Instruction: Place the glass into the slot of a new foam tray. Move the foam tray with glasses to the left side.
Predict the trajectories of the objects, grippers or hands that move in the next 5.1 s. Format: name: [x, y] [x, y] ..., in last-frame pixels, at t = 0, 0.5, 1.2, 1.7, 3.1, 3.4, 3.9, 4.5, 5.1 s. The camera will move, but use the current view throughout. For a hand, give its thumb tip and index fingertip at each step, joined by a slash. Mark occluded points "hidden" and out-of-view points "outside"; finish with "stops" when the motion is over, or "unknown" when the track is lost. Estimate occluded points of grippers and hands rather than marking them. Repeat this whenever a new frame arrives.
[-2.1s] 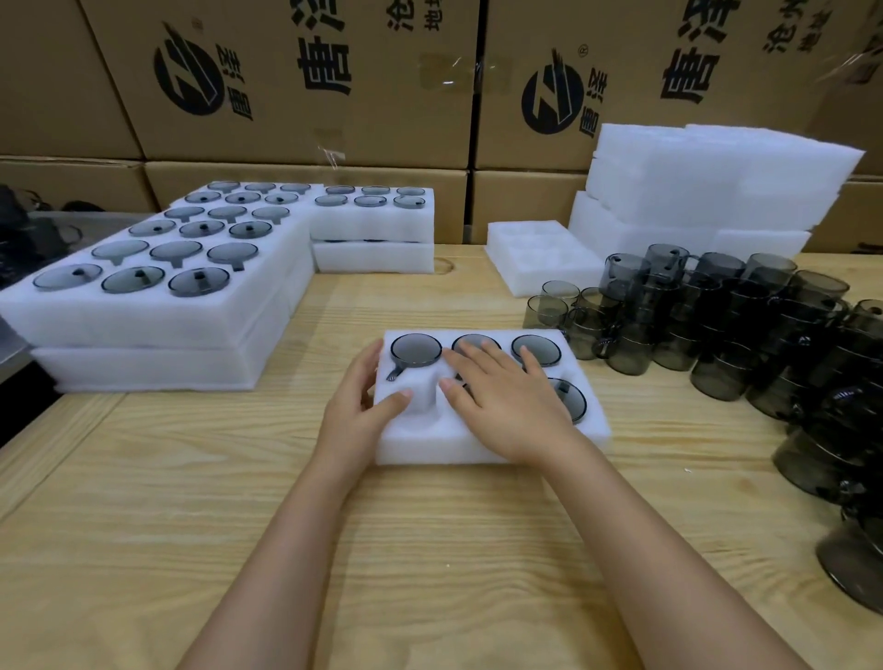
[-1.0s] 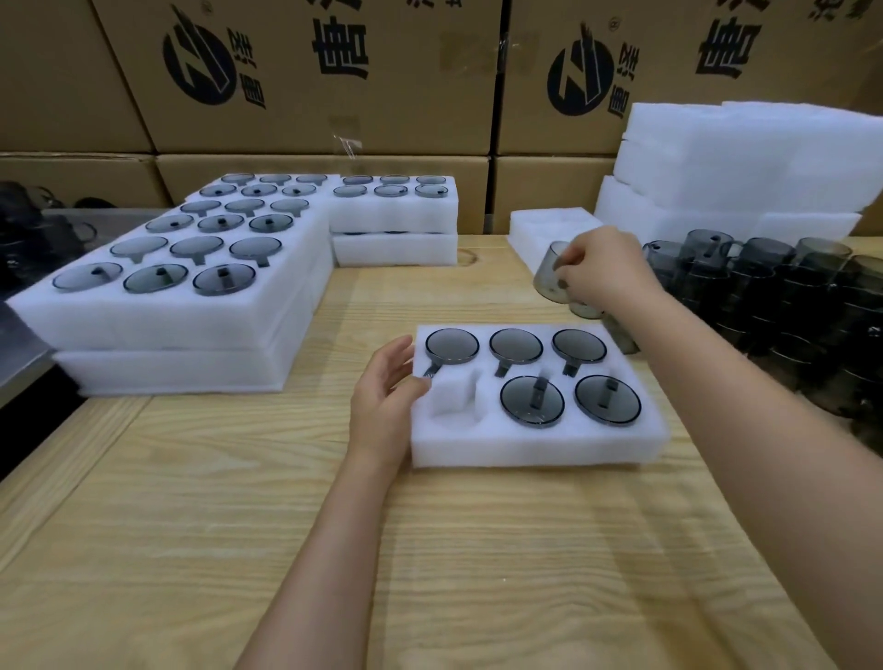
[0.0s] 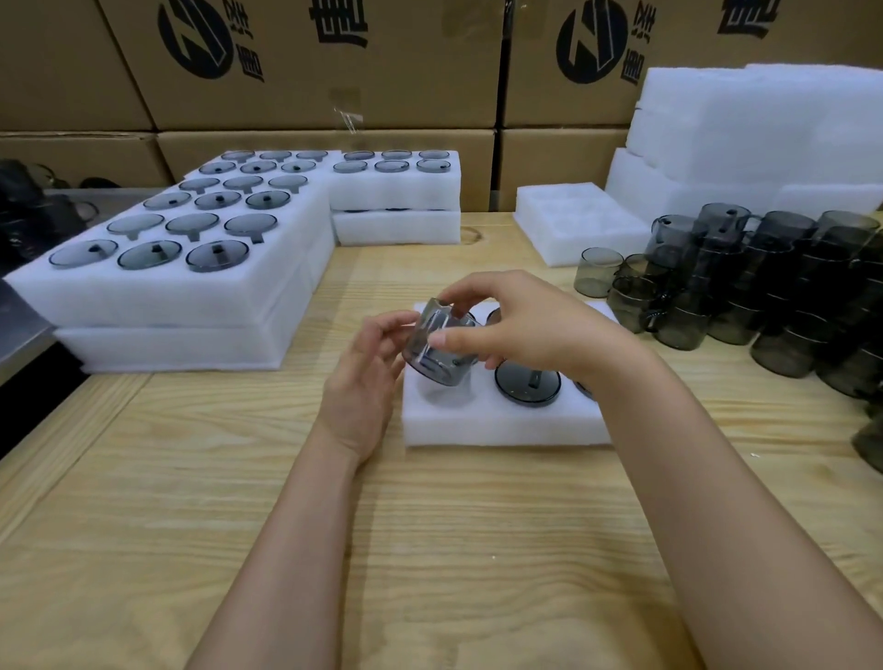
white foam tray with glasses: [524, 376] [524, 376] [524, 376] [535, 373] [394, 252] stops
smoky glass cup: [441, 343] [445, 371] hidden hidden [345, 248] stops
white six-slot foam tray: [581, 221] [581, 221] [581, 221] [581, 221] [581, 221] [581, 221] [581, 221] [567, 199] [495, 274]
left hand: [398, 317]/[419, 319] [380, 310]/[417, 317] [507, 319]/[520, 308] [494, 333]/[478, 296] [428, 391]/[412, 366] [432, 396]/[416, 399] [429, 376]/[413, 343] [434, 378]/[420, 361] [415, 363]/[407, 355]
right hand: [424, 332]/[433, 299] [432, 397]/[401, 343] [430, 380]/[413, 310] [468, 343]/[478, 278] [384, 290]/[398, 233] [385, 286]/[395, 231] [386, 244]/[409, 209] [539, 224]/[557, 227] [595, 358]/[590, 329]

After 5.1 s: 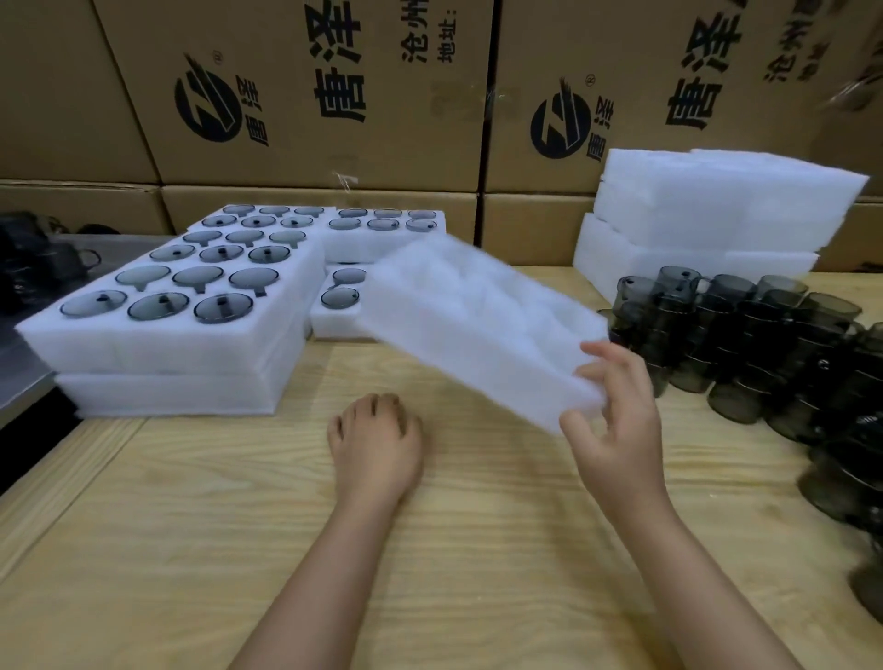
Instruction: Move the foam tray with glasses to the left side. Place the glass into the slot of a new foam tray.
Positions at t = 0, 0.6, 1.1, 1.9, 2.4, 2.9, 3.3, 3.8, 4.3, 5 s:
white six-slot foam tray: [480, 332] [501, 437] [517, 468] [520, 469] [520, 469] [516, 468] [521, 484] stops
smoky glass cup: [869, 580] [869, 580] [869, 580] [835, 555] [677, 457] [652, 437] [669, 400] [616, 414] [610, 420] [644, 461]
left hand: [405, 410]/[397, 402] [402, 412]/[401, 382] [424, 424]/[413, 384] [423, 420]/[416, 384] [423, 422]/[416, 384] [414, 420]/[414, 380] [467, 389]/[467, 338] [588, 396]/[607, 352] [612, 428]/[622, 370] [593, 374]/[575, 341]
right hand: [568, 409]/[563, 383] [599, 438]/[603, 459] [650, 417]/[647, 437] [805, 572]/[809, 535] [662, 493]/[646, 452] [618, 445]/[647, 400] [632, 417]/[676, 353] [597, 450]/[640, 360] [627, 411]/[624, 370] [622, 366]/[598, 346]

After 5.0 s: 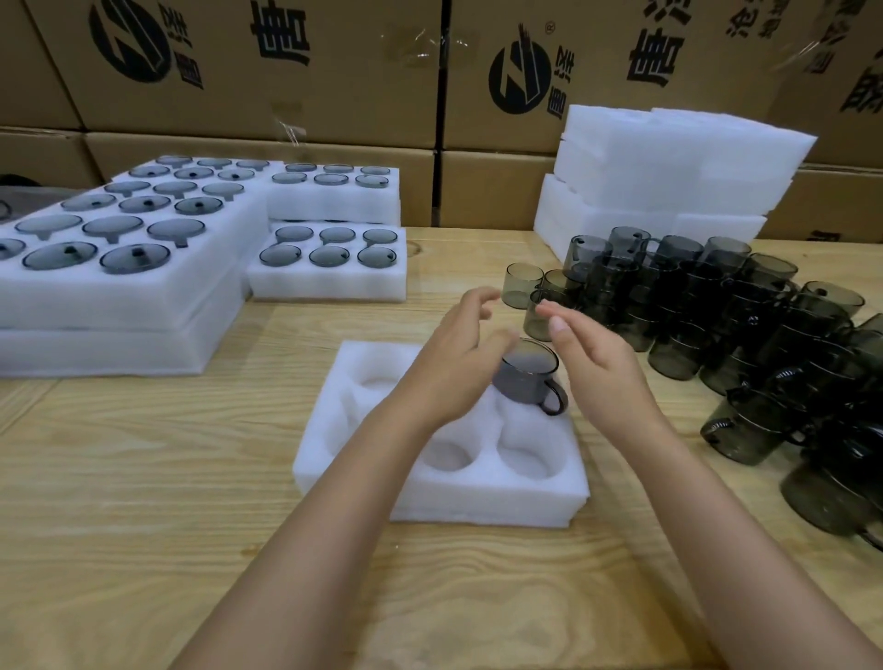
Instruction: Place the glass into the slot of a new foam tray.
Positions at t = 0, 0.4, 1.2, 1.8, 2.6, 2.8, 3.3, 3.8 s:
white six-slot foam tray: [444, 434] [444, 434] [451, 436] [485, 465] [487, 473] stops
smoky glass cup: [745, 428] [745, 428] [697, 382] [671, 356] [443, 348] [465, 343] [487, 388] [486, 398]
left hand: [520, 324]/[508, 293] [579, 344]/[573, 352] [417, 358]/[409, 329] [404, 386]/[421, 371] [443, 366]/[449, 326] [473, 378]/[462, 325] [486, 418]/[481, 368] [489, 347]/[494, 285]
right hand: [550, 317]/[529, 298] [498, 381]/[503, 333] [669, 344]/[701, 344] [670, 394]/[664, 341] [438, 343]/[420, 312] [452, 327]/[441, 275] [460, 372]/[474, 348] [454, 371]/[456, 358]

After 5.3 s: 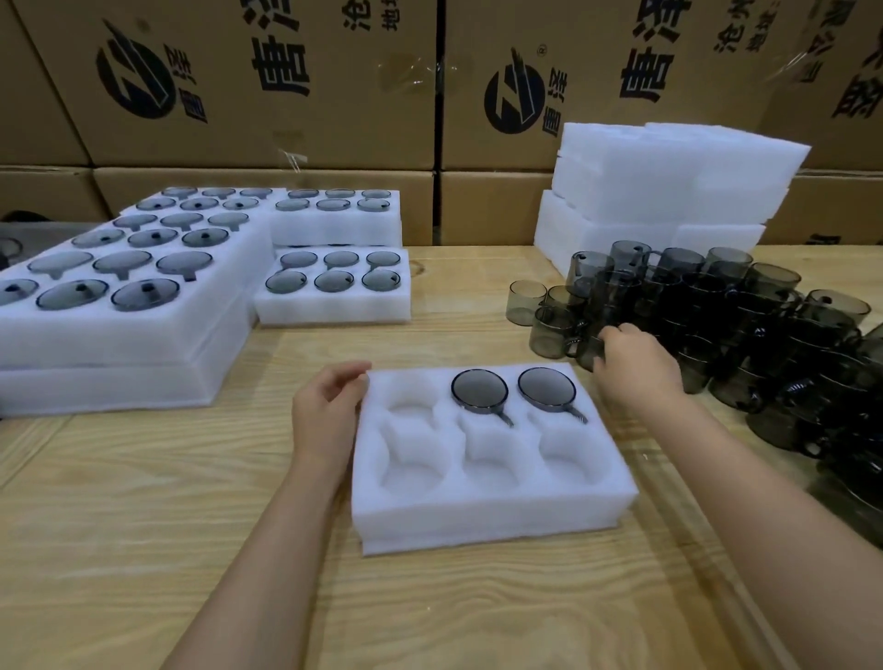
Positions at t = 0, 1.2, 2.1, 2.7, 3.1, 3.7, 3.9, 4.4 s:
smoky glass cup: [596, 351] [386, 343] [412, 390] stops
left hand: [358, 371]/[370, 360] [406, 375]/[378, 343] [399, 374]/[410, 349] [401, 325]/[416, 303] [470, 358]/[472, 341] [398, 385]/[387, 348] [396, 383]/[388, 351] [392, 374]/[385, 351]
right hand: [602, 352]/[607, 340] [386, 302]/[395, 271] [393, 387]/[381, 355] [380, 377]/[362, 351] [387, 410]/[367, 350] [408, 358]/[424, 305] [535, 311]/[533, 294] [555, 335]/[550, 332]

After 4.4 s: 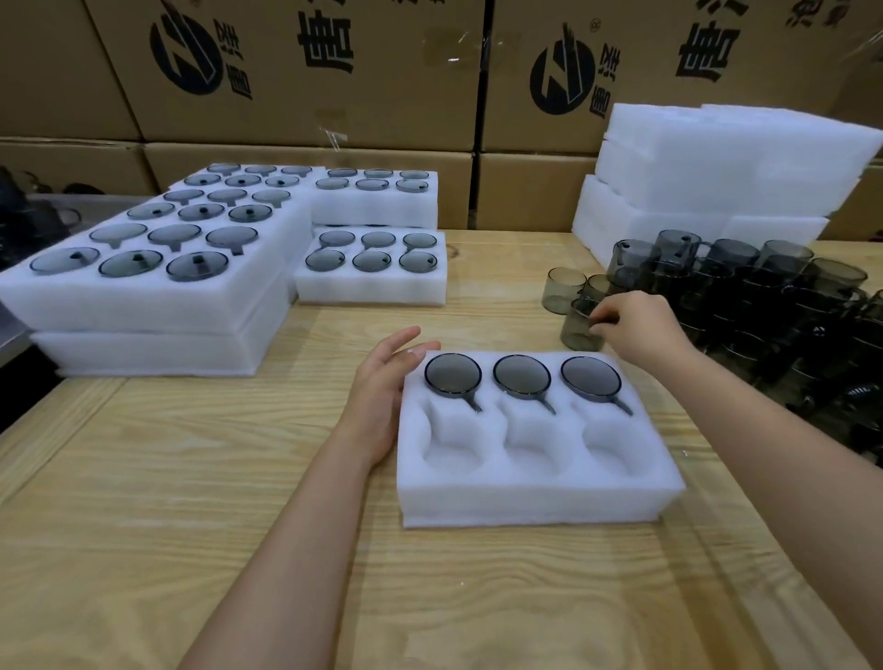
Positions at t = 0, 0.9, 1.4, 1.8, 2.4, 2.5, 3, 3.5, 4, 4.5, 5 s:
smoky glass cup: [584, 326] [450, 402] [453, 436] [455, 429] [457, 418] stops
smoky glass cup: [563, 290] [563, 290] [563, 290] [563, 290] [563, 290] [563, 290] [561, 289] [543, 293] [533, 359] [511, 381] [540, 404]
left hand: [430, 355]/[423, 332] [457, 417]/[449, 375] [438, 357]/[448, 358] [455, 373]/[452, 340] [423, 373]/[405, 336] [423, 379]/[409, 336] [421, 372]/[419, 340] [418, 370]/[416, 337] [517, 439]/[505, 345] [525, 428]/[490, 358] [532, 452]/[498, 344]
right hand: [595, 325]/[589, 321] [457, 420]/[469, 339] [452, 463]/[424, 391] [428, 369]/[428, 350] [429, 344]/[443, 334] [445, 337]/[450, 329] [570, 296]/[571, 313] [563, 295]/[567, 311] [528, 381]/[541, 400] [481, 417]/[525, 387] [527, 415]/[545, 337]

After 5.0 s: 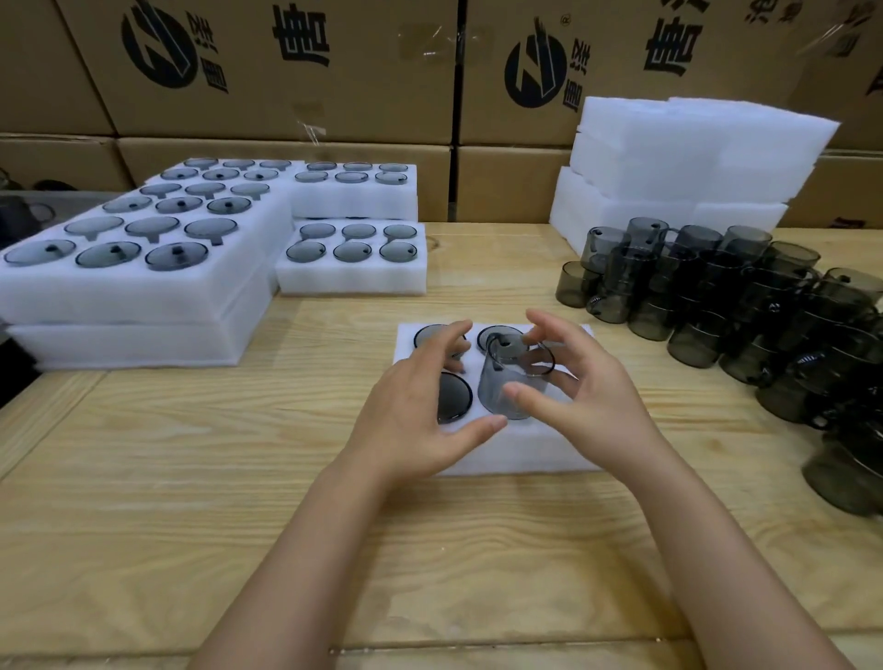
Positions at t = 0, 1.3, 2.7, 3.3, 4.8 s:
smoky glass cup: [620, 273] [620, 273] [621, 273] [593, 350] [566, 363]
left hand: [506, 423]/[473, 323] [486, 335]/[464, 313] [504, 359]/[497, 356] [554, 383]/[526, 338] [542, 368]/[524, 325]
right hand: [502, 388]/[517, 314] [500, 335]/[509, 310] [625, 272]/[622, 260] [612, 362]/[603, 354] [542, 369]/[547, 329]

